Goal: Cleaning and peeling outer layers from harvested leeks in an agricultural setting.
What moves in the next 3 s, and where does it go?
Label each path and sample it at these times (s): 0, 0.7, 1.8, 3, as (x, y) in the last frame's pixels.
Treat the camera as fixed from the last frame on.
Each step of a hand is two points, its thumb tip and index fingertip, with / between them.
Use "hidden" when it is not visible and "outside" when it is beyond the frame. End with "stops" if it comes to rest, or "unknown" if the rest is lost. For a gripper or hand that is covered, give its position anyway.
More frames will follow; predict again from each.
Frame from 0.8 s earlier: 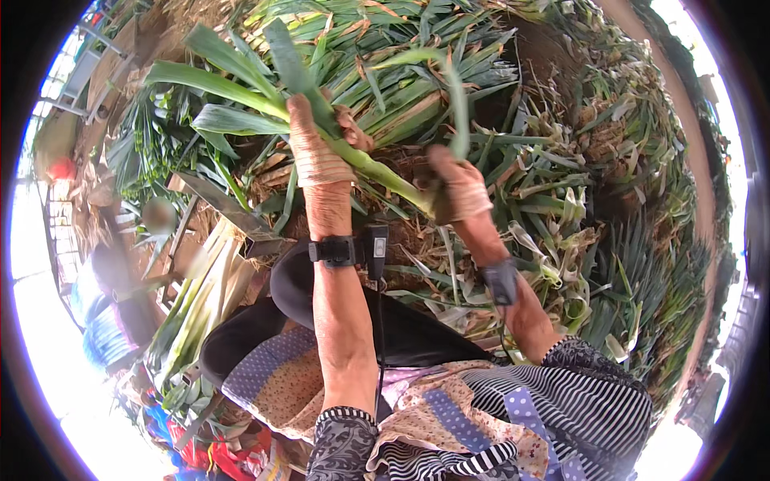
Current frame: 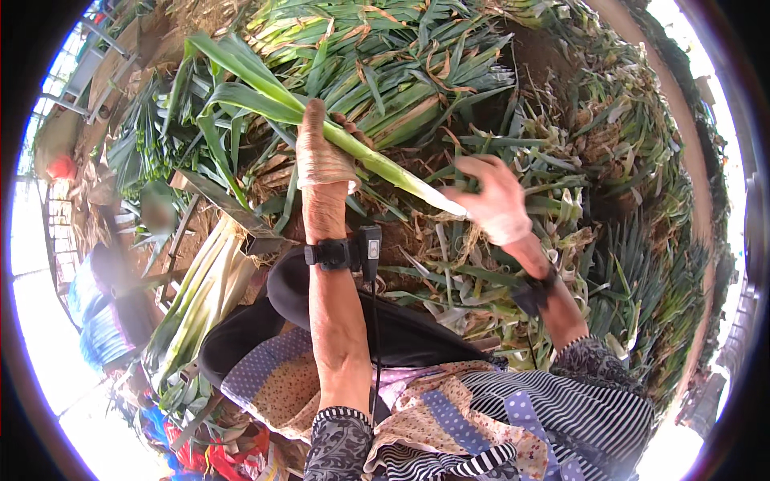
leek with green leaves and white stalk: (334, 133) (325, 124) (345, 124) (288, 151)
left hand: (317, 101)/(329, 111) (327, 99)/(332, 113) (354, 104)/(346, 110) (221, 149)/(296, 129)
right hand: (448, 195)/(458, 169) (400, 189)/(409, 160) (390, 221)/(390, 216) (345, 161)/(350, 135)

